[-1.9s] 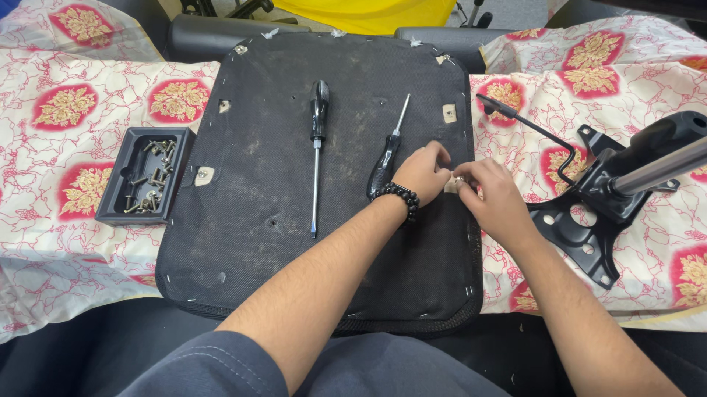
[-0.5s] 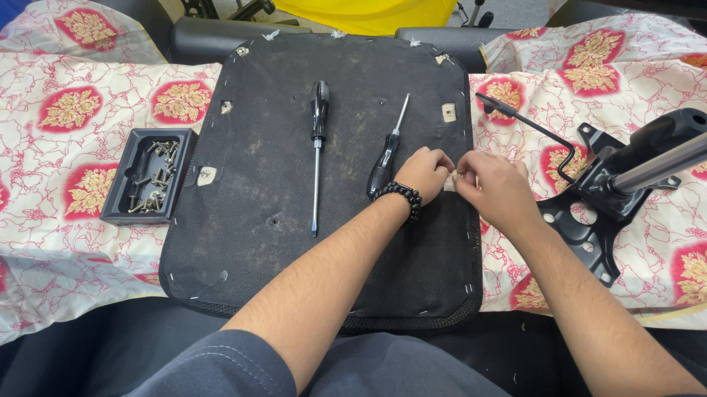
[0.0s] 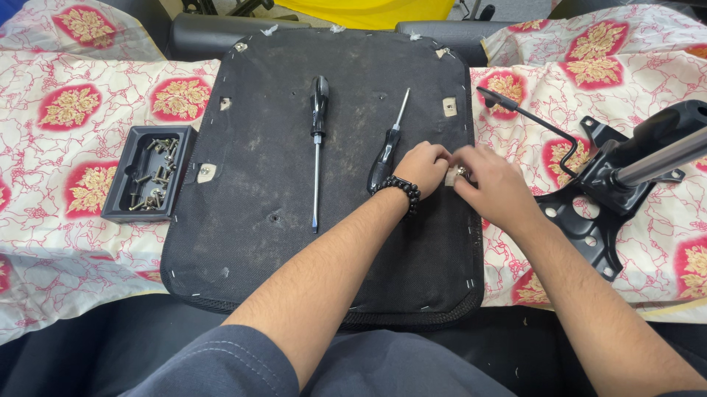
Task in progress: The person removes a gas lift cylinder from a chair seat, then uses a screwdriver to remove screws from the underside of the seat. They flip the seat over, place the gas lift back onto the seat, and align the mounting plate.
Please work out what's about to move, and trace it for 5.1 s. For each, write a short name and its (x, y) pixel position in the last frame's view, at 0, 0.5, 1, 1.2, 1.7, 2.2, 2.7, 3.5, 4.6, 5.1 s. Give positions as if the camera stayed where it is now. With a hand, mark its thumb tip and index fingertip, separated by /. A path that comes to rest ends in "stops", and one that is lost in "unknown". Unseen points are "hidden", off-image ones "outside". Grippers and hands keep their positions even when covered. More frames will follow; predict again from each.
left hand: (442, 161)/(449, 166) (443, 162)/(448, 164) (449, 175)/(449, 166) (449, 181)/(454, 163) (445, 181)/(450, 153) (444, 180)/(446, 154) (443, 179)/(446, 157) (445, 171)/(446, 164) stops
right hand: (454, 181)/(456, 166) (459, 182)/(454, 162) (460, 180)/(459, 171) (458, 164)/(470, 151) (453, 170)/(467, 161) (459, 181)/(455, 168) (454, 179)/(455, 160) (456, 173)/(464, 166) (460, 179)/(449, 167) (453, 177)/(454, 165)

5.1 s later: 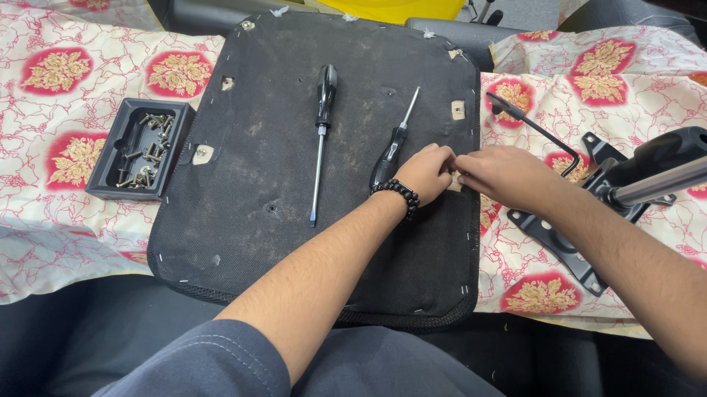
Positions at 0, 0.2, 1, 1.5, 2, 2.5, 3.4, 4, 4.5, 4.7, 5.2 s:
short Phillips screwdriver with black handle: (397, 139) (397, 139) (397, 139) (397, 139) (394, 137) (328, 90) (186, 94) (172, 91) (160, 76) (124, 74) (140, 70)
small metal screw: (455, 173) (446, 168) (397, 140) hidden hidden hidden hidden hidden hidden hidden hidden
small metal screw: (202, 153) (202, 153) (202, 153) (202, 153) (202, 153) (202, 153) (202, 153) (202, 153) (186, 138) stops
left hand: (450, 173)/(451, 165) (450, 176)/(451, 165) (385, 136)/(390, 149) (128, 122)/(130, 125) (147, 154)/(139, 143) (176, 121)/(182, 108) (191, 146)/(190, 137) (193, 149)/(193, 140) (186, 143)/(185, 126) (190, 138)/(189, 135) (192, 133)/(180, 134)
right hand: (460, 183)/(461, 171) (471, 186)/(463, 178) (409, 145)/(406, 135) (384, 138)/(379, 135) (388, 139)/(406, 113) (347, 98)/(336, 74) (170, 91)/(189, 98) (158, 91)/(177, 99) (146, 86)/(164, 85) (120, 98)/(132, 86) (125, 85)/(144, 66)

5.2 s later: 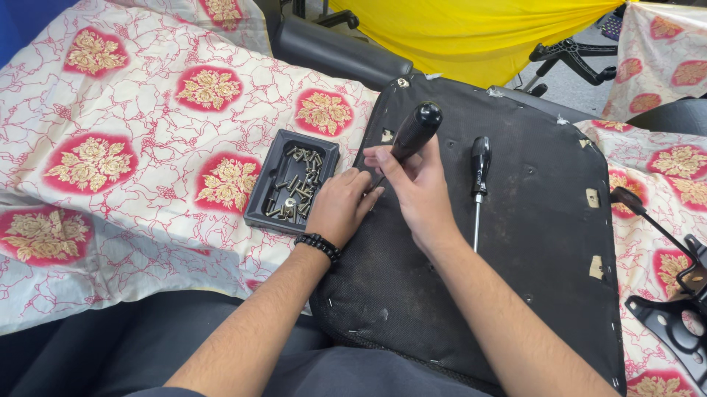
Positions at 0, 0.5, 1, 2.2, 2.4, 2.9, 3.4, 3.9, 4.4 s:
short Phillips screwdriver with black handle: (404, 146) (403, 149) (406, 161) (409, 150) (406, 142) (418, 147) (405, 148) (394, 147) (440, 135)
right hand: (379, 155)/(389, 136) (385, 167)/(387, 148) (375, 166)/(373, 160) (392, 166)/(392, 150) (394, 166)/(388, 148) (394, 160)/(406, 137) (386, 164)/(400, 146) (379, 167)/(383, 141) (418, 149)/(429, 135)

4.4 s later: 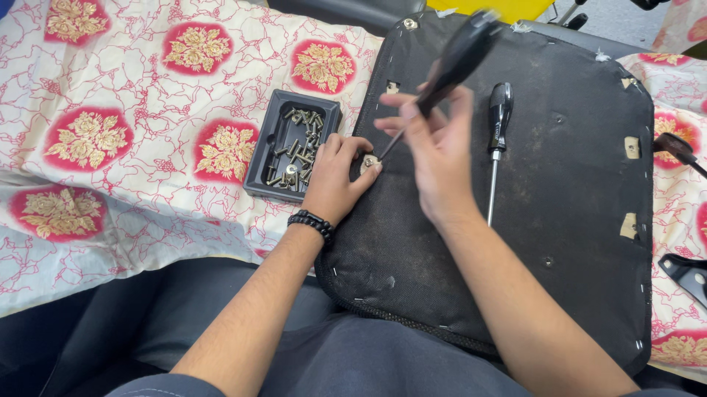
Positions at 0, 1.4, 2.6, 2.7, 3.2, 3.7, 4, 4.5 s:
short Phillips screwdriver with black handle: (437, 87) (432, 141) stops
left hand: (374, 171)/(365, 152) (347, 173)/(347, 149) stops
right hand: (413, 106)/(427, 89) (367, 165)/(375, 154) (361, 161)/(374, 155) (364, 167)/(368, 151) (358, 165)/(373, 156) (357, 163)/(371, 154) (355, 165)/(362, 152) (358, 167)/(371, 154)

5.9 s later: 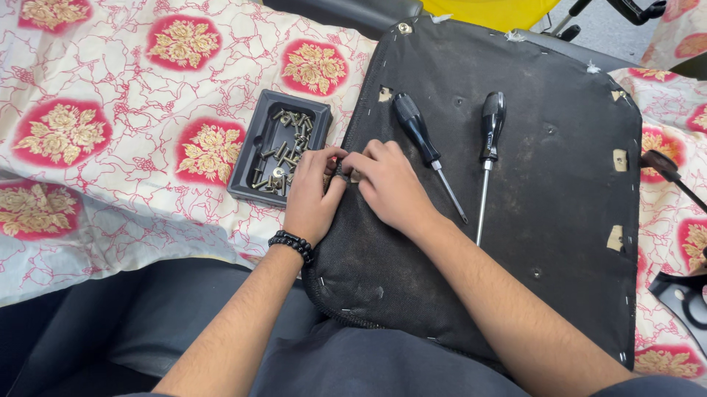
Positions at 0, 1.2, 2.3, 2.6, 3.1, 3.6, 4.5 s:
right hand: (359, 177)/(352, 166) (356, 179)/(352, 166) (352, 167)/(369, 166) stops

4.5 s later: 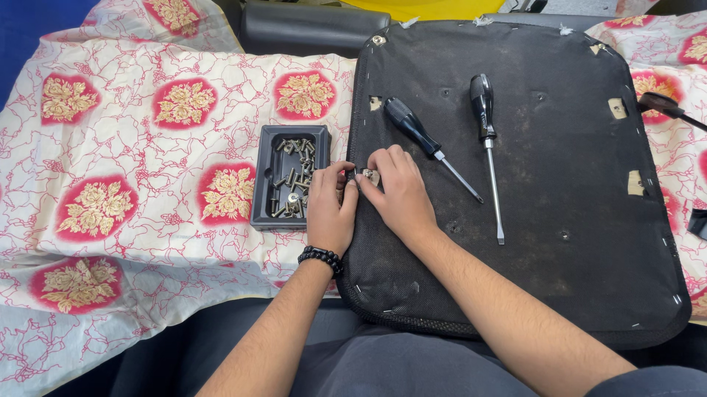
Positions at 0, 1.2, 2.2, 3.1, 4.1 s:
left hand: (352, 183)/(349, 166) (374, 184)/(376, 156) (375, 174)/(378, 153) (383, 167)/(365, 170) (377, 175)/(373, 158)
right hand: (362, 177)/(371, 169) (382, 171)/(385, 152) (389, 161)/(386, 155) (388, 161)/(387, 156) (391, 161)/(387, 150)

